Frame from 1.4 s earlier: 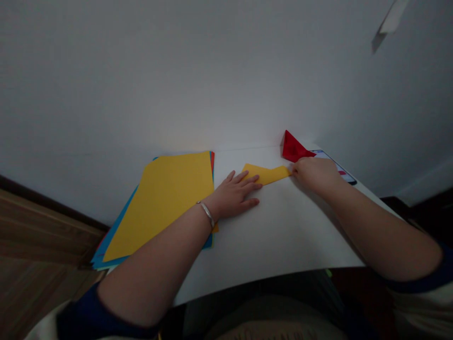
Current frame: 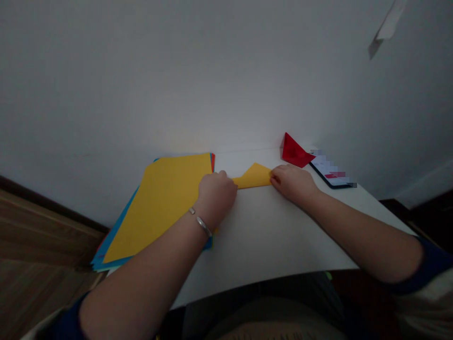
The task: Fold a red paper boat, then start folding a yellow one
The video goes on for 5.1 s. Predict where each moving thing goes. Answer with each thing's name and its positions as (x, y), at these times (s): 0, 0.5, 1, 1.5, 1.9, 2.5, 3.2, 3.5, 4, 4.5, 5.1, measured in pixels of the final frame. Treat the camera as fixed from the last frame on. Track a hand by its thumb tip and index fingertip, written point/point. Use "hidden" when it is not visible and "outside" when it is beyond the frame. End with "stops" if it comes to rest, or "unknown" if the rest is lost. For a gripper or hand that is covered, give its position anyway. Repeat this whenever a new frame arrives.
folded yellow paper: (253, 178) (254, 177) (255, 177) (254, 176) (251, 174) (251, 175) (251, 173) (256, 176) (245, 180) (242, 177) (252, 179)
left hand: (233, 185)/(226, 189) (243, 188)/(243, 188) (250, 189)/(251, 180) (243, 185)/(246, 183) (235, 180)/(236, 182) (235, 181)/(240, 173) (236, 179)/(242, 171) (250, 187)/(258, 189) (254, 195)/(259, 193) (254, 207)/(255, 190) (250, 195)/(249, 180)
right hand: (273, 178)/(273, 180) (263, 186)/(262, 187) (264, 180)/(262, 181) (262, 183)/(261, 183) (275, 174)/(277, 177) (268, 179)/(266, 173) (271, 180)/(274, 182) (265, 190)/(265, 189) (262, 193)/(257, 188) (265, 193)/(254, 185) (266, 191)/(260, 184)

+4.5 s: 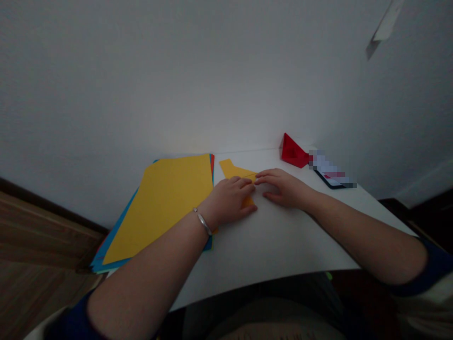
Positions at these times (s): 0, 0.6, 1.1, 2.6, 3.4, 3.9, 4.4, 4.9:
folded yellow paper: (243, 178) (253, 180) (255, 179) (260, 176) stops
left hand: (255, 207)/(256, 191) (251, 196)/(250, 181) (241, 188)/(251, 169) (254, 205)/(254, 193) (253, 199)/(253, 196) (251, 201)/(253, 196) (250, 201)/(249, 203) (252, 201)/(258, 197)
right hand: (265, 194)/(255, 186) (267, 191)/(261, 185) (265, 196)/(258, 190) (260, 199)/(260, 200) (258, 198)/(261, 196) (264, 198)/(255, 204) (268, 201)/(262, 206) (268, 198)/(264, 202)

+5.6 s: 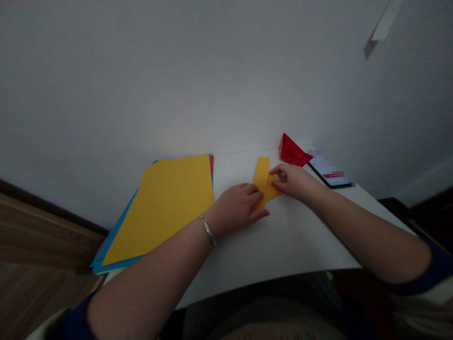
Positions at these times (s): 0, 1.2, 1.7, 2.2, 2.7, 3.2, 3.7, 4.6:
folded yellow paper: (265, 182) (259, 188) (254, 184) (251, 183) (245, 179) (245, 178) stops
left hand: (269, 214)/(264, 198) (262, 209)/(253, 184) (251, 196)/(256, 195) (253, 198)/(259, 195) (254, 197)/(256, 188) (255, 199)/(257, 186) (257, 200)/(260, 189) (257, 194)/(254, 196)
right hand: (273, 181)/(270, 173) (269, 184)/(267, 186) (272, 184)/(264, 176) (271, 185)/(266, 183) (273, 190)/(260, 189) (269, 197)/(262, 189) (264, 195)/(264, 190) (262, 194)/(265, 194)

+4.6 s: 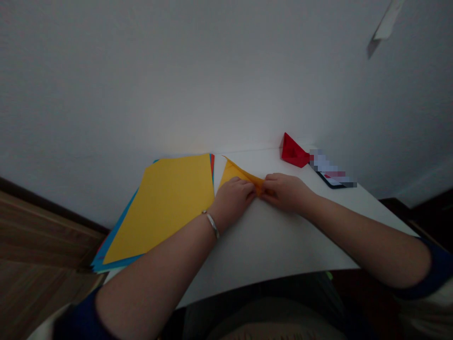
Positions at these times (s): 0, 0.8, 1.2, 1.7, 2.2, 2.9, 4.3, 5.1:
folded yellow paper: (242, 177) (242, 177) (241, 177) (242, 178) (241, 178) (238, 179) (247, 189) (249, 179)
left hand: (256, 195)/(253, 196) (255, 196)/(260, 196) (256, 196)/(260, 194) (258, 201)/(261, 195) (258, 200)/(260, 193) (255, 195)/(254, 195) (230, 182)/(228, 178) (232, 172)/(231, 173)
right hand: (261, 195)/(264, 194) (262, 191)/(261, 187) (270, 193)/(268, 194) (271, 195)/(270, 198) (276, 196)/(274, 201) (263, 202)/(255, 191) (270, 187)/(273, 181) (278, 173)/(280, 173)

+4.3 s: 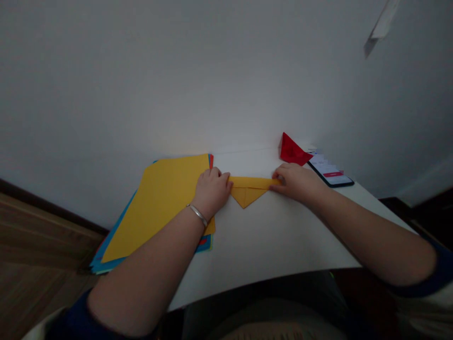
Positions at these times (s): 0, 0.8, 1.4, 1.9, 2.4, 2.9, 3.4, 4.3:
folded yellow paper: (248, 188) (250, 178) (250, 183) (253, 179) (258, 180) stops
left hand: (231, 182)/(228, 177) (233, 171)/(231, 172) (232, 188)/(238, 181) (256, 200)/(261, 192) (254, 197)/(254, 183) (254, 202)/(256, 184) (255, 208)/(257, 186) (259, 206)/(258, 187)
right hand: (270, 186)/(274, 180) (278, 171)/(280, 171) (273, 194)/(263, 194) (268, 195)/(262, 192) (267, 198)/(259, 198) (263, 200)/(262, 203) (262, 200)/(264, 202) (260, 197)/(262, 196)

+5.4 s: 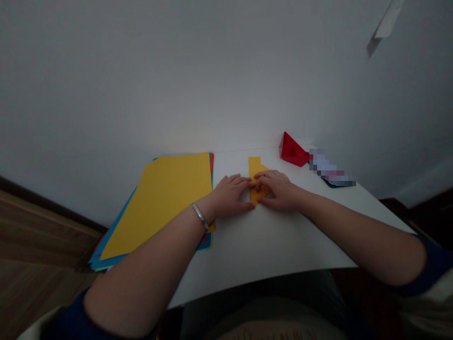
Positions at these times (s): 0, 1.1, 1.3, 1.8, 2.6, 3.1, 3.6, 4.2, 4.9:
folded yellow paper: (257, 178) (258, 179) (257, 180) (258, 182) (254, 189) (249, 180) (245, 181) (241, 177) (241, 178)
left hand: (255, 206)/(255, 188) (260, 202)/(255, 187) (254, 204)/(253, 186) (248, 199)/(252, 187) (238, 186)/(247, 178) (248, 195)/(244, 180) (248, 197)/(250, 182) (252, 198)/(259, 196) (251, 204)/(261, 197)
right hand: (260, 200)/(259, 191) (257, 201)/(257, 189) (259, 200)/(258, 188) (269, 187)/(265, 181) (269, 184)/(260, 178) (265, 192)/(261, 186) (265, 205)/(256, 188) (262, 193)/(264, 194) (264, 193)/(266, 193)

